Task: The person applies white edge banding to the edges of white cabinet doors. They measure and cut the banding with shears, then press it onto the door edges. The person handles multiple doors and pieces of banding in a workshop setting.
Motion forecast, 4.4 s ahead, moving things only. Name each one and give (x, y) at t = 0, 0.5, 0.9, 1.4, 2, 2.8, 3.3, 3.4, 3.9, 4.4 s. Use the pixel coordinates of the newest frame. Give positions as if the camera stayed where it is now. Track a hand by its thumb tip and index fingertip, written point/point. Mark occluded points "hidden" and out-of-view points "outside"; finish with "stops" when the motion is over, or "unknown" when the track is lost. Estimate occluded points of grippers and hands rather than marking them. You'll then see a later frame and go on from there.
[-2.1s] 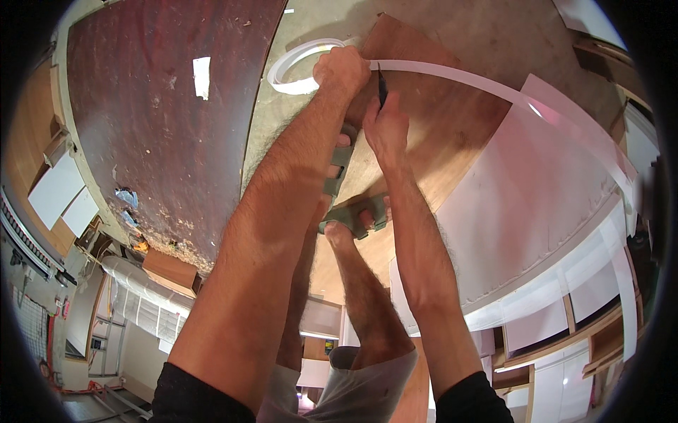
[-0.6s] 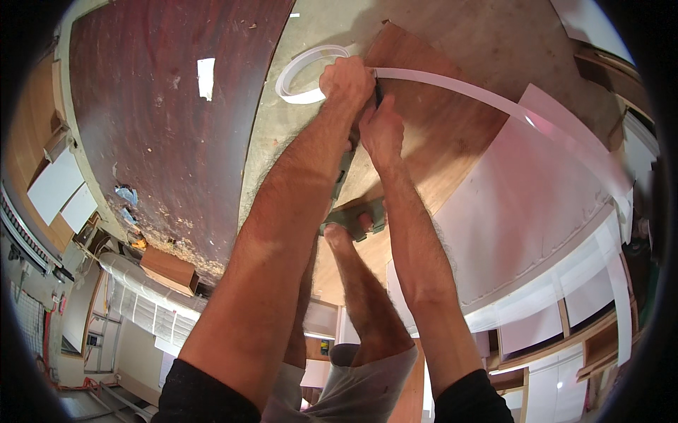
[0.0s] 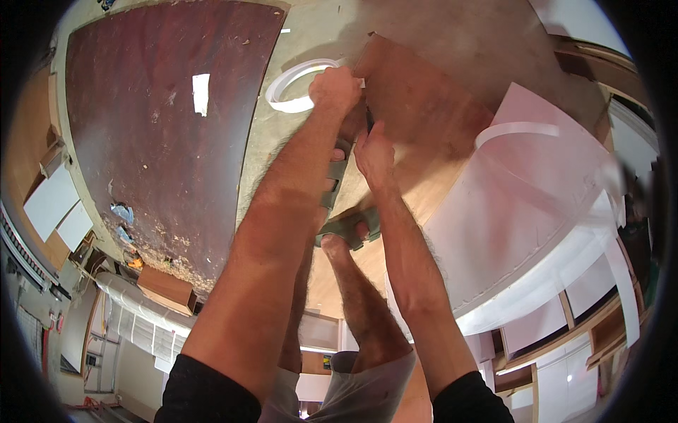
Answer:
black shears: (370, 118) (392, 212) (420, 180) (405, 16) outside hidden hidden hidden hidden hidden
small coil of white edge banding: (299, 85) (281, 188) (239, 203) (250, 293) (150, 278) hidden hidden hidden hidden hidden
white edge banding strip: (509, 128) (509, 128) (509, 128) (509, 128) outside hidden hidden hidden hidden hidden
left hand: (362, 81)/(344, 85) (289, 196)/(284, 169) (244, 220)/(245, 222) (251, 303)/(252, 313) (214, 348)/(216, 352) unknown
right hand: (363, 132)/(373, 131) (384, 213)/(390, 211) (409, 183)/(412, 186) (420, 29)/(415, 21) outside unknown

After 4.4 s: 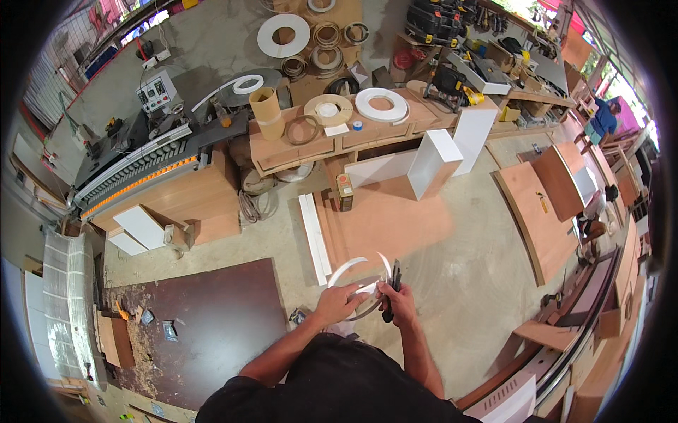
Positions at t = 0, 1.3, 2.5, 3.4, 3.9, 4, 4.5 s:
black shears: (394, 286) (447, 161) (388, 116) hidden hidden hidden hidden
small coil of white edge banding: (363, 293) (329, 109) (328, 110) (328, 110) hidden hidden hidden
white edge banding strip: (355, 266) (452, 161) (362, 110) (458, 221) (455, 271) (455, 280) (461, 316)
left hand: (365, 296)/(359, 294) (339, 119)/(331, 115) (371, 116)/(370, 120) (456, 212)/(449, 214) (493, 241)/(490, 241) (494, 243)/(491, 243) (495, 264)/(492, 266)
right hand: (384, 284)/(381, 289) (441, 171)/(442, 179) (388, 113)/(386, 105) (455, 211)/(455, 222) (379, 324)/(377, 329) (376, 340)/(375, 343) (378, 395)/(378, 398)

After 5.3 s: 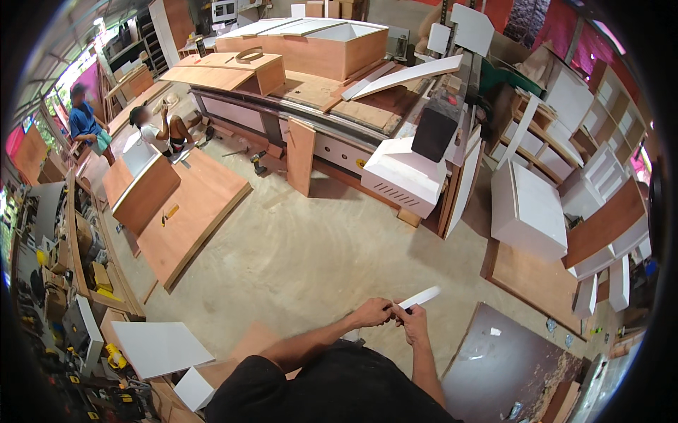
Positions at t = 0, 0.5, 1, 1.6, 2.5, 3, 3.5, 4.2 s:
white edge banding strip: (417, 299) (433, 258) (467, 243) (509, 223) (508, 237) (496, 251) (438, 230) (451, 222)
left hand: (395, 309)/(389, 317) (415, 278)/(412, 287) (448, 257)/(444, 268) (471, 253)/(460, 271) (412, 279)/(398, 297) (411, 288)/(400, 297) (425, 249)/(421, 226) (451, 218)/(441, 219)
right hand: (396, 306)/(395, 304) (417, 269)/(417, 268) (471, 234)/(471, 234) (538, 193)/(537, 191) (575, 188)/(577, 185) (581, 186)/(577, 189) (466, 207)/(460, 204) (453, 230)/(445, 225)

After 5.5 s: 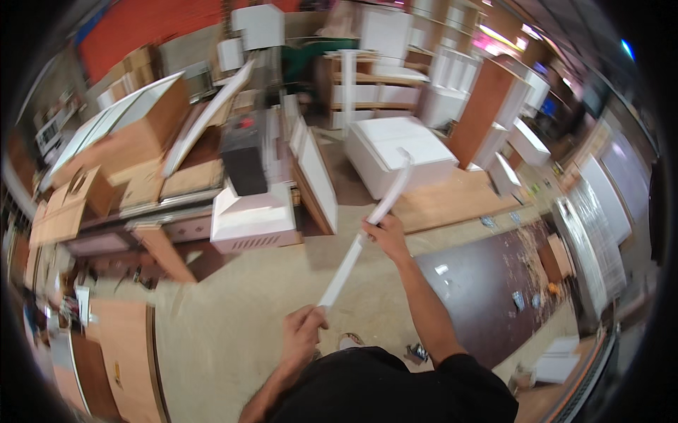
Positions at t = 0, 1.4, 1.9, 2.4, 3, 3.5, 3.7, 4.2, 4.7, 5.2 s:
white edge banding strip: (360, 241) (419, 271) (418, 271) (395, 278) (425, 297) (454, 266) (465, 240) (346, 260) (214, 333) (148, 373)
left hand: (321, 310)/(325, 325) (289, 357)/(278, 375) (297, 350)/(290, 363) (273, 341)/(272, 344) (423, 286)/(422, 281) (452, 254)/(446, 255) (443, 255)/(436, 260) (345, 289)/(349, 298) (227, 378)/(241, 380) (178, 420)/(188, 419)
right hand: (365, 226)/(365, 222) (497, 186)/(496, 189) (502, 189)/(493, 196) (426, 224)/(415, 232) (434, 273)/(437, 272) (449, 271)/(439, 267) (450, 251)/(441, 247) (344, 269)/(344, 274) (211, 314)/(217, 315) (130, 342)/(132, 341)

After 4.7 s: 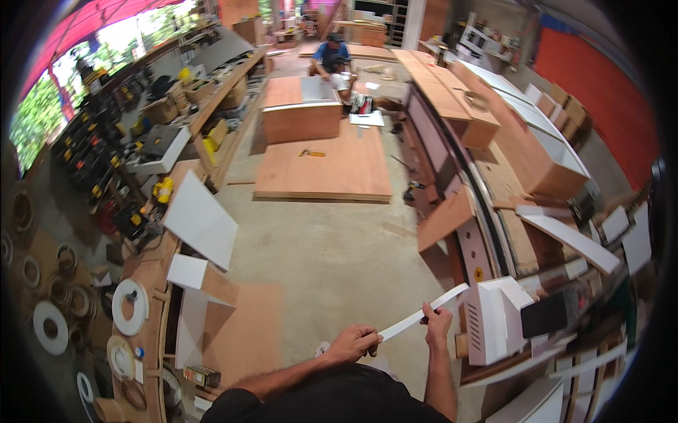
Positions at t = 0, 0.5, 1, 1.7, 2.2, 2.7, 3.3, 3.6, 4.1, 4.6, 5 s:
white edge banding strip: (416, 316) (361, 230) (340, 158) (309, 108) (323, 104) (304, 69) (281, 83) (309, 74) (315, 65) (358, 71) (355, 90)
left hand: (380, 338)/(375, 349) (320, 268)/(324, 281) (290, 187)/(294, 197) (247, 120)/(244, 126) (260, 104)/(257, 108) (270, 63)/(267, 66) (286, 69)/(284, 70) (295, 59)/(295, 58) (320, 45)/(323, 47) (352, 73)/(356, 76) (375, 91)/(379, 92)
right hand: (425, 304)/(424, 310) (380, 202)/(380, 204) (368, 129)/(368, 131) (369, 80)/(369, 82) (394, 95)/(394, 98) (407, 94)/(406, 96) (294, 96)/(294, 95) (290, 91)/(292, 93) (310, 80)/(311, 85) (344, 76)/(337, 81) (336, 88)/(329, 90)

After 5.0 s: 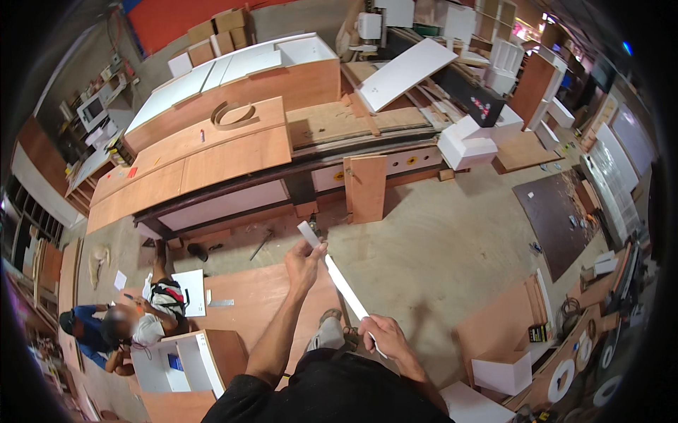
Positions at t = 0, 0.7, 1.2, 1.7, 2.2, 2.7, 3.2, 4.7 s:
white edge banding strip: (341, 283) (357, 247) (443, 239) (500, 225) (497, 201) (493, 252) (477, 298) (487, 331)
left hand: (322, 247)/(319, 242) (332, 191)/(328, 197) (435, 189)/(421, 198) (477, 201)/(473, 204) (458, 192)/(457, 192) (458, 299)/(456, 301) (482, 288)/(477, 280) (479, 315)/(469, 321)
right hand: (365, 318)/(361, 333) (374, 268)/(375, 276) (458, 254)/(452, 267) (525, 236)/(521, 241) (521, 204)/(523, 208) (515, 216)/(514, 219) (491, 269)/(487, 269) (453, 269)/(441, 273)

